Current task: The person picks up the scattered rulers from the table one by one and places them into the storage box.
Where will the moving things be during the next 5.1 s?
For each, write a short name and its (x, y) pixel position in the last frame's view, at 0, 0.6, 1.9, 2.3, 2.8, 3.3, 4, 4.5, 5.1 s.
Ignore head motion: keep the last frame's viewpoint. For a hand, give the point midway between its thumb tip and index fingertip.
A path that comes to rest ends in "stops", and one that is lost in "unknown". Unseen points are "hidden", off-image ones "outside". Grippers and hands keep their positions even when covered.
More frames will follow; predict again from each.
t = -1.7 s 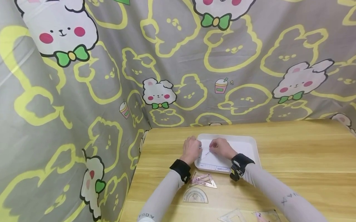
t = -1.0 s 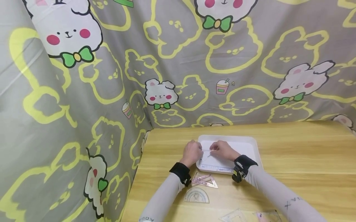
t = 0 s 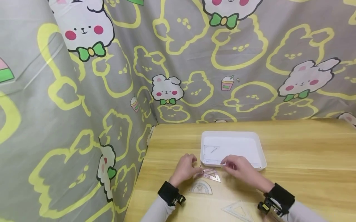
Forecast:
small clear set square: (202, 172) (205, 172) (211, 177) (215, 178) (219, 172) (221, 157) (222, 143) (222, 150) (217, 153)
long pink transparent set square: (211, 175) (215, 186) (212, 195) stops
left hand: (204, 167) (210, 175) (213, 180) (215, 180) (217, 172) (220, 151) (226, 138) (224, 144) (218, 140)
right hand: (226, 168) (214, 175) (220, 182) (224, 185) (228, 179) (229, 159) (228, 143) (229, 149) (228, 156)

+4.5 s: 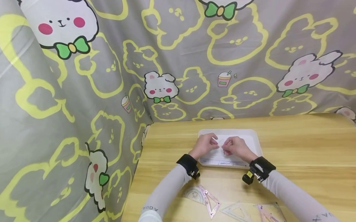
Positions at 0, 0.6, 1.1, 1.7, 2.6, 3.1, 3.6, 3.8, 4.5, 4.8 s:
small clear set square: (220, 149) (215, 153) (214, 153) (214, 154) (216, 157) stops
long pale blue transparent set square: (236, 211) (236, 211) (236, 211) (236, 211) (236, 211) (236, 211) (241, 210) (241, 208) (239, 198) (237, 191)
left hand: (222, 143) (216, 140) (213, 139) (211, 140) (227, 170) (241, 209) (246, 215) (246, 217) (241, 198) (238, 187)
right hand: (227, 148) (226, 155) (224, 154) (225, 153) (237, 183) (246, 216) (249, 220) (249, 218) (248, 196) (250, 186)

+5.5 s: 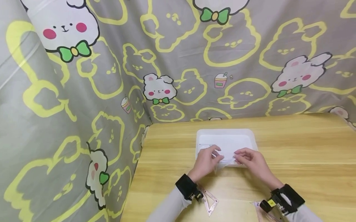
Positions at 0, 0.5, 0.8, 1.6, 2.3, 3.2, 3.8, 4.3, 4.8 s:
long pale blue transparent set square: (226, 162) (226, 149) (227, 148) (226, 150) stops
left hand: (226, 155) (226, 146) (226, 143) (225, 145) (224, 146) (221, 146) (225, 163) (243, 181) (270, 217)
right hand: (240, 156) (240, 145) (239, 141) (238, 144) (237, 145) (236, 149) (242, 163) (253, 179) (264, 205)

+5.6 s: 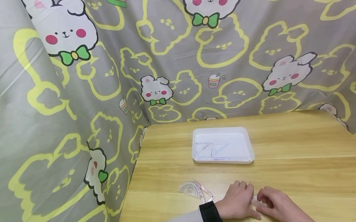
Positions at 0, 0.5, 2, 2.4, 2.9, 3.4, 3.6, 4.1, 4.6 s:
wide pink transparent set square: (258, 202) (255, 199) (231, 151) (230, 150) (230, 152) (229, 152) (228, 153) (227, 152) (225, 151)
left hand: (261, 209) (255, 196) (229, 151) (228, 149) (228, 152) (225, 151) (225, 151) (225, 152) (220, 149)
right hand: (261, 205) (263, 198) (238, 143) (238, 142) (238, 144) (236, 145) (236, 145) (234, 146) (233, 147)

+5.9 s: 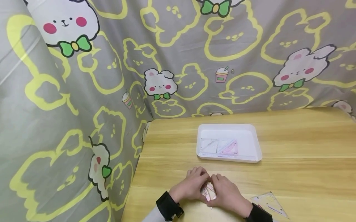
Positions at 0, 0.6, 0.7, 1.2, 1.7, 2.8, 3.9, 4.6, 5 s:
long pink transparent set square: (209, 192) (211, 191) (212, 190) (220, 182) (234, 165) (243, 138) (242, 137) stops
left hand: (214, 194) (213, 191) (214, 189) (221, 183) (235, 168) (244, 138) (242, 135) (241, 136) (244, 137)
right hand: (213, 196) (217, 196) (218, 195) (228, 188) (245, 162) (253, 132) (248, 134) stops

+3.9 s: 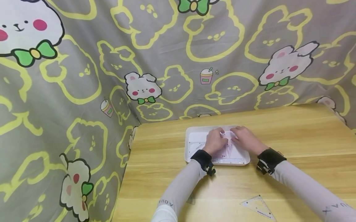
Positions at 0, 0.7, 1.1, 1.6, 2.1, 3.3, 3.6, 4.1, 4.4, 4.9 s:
clear set square with blue and purple markings: (258, 206) (258, 206) (258, 206) (258, 206) (258, 206) (258, 206) (258, 206) (261, 209) (263, 209) (266, 207)
left hand: (229, 137) (230, 138) (232, 138) (233, 139) (232, 138) (258, 208) (260, 206) (262, 212) (270, 209) (269, 207)
right hand: (235, 135) (235, 138) (234, 137) (235, 137) (239, 136) (261, 206) (262, 209) (262, 210) (270, 214) (273, 213)

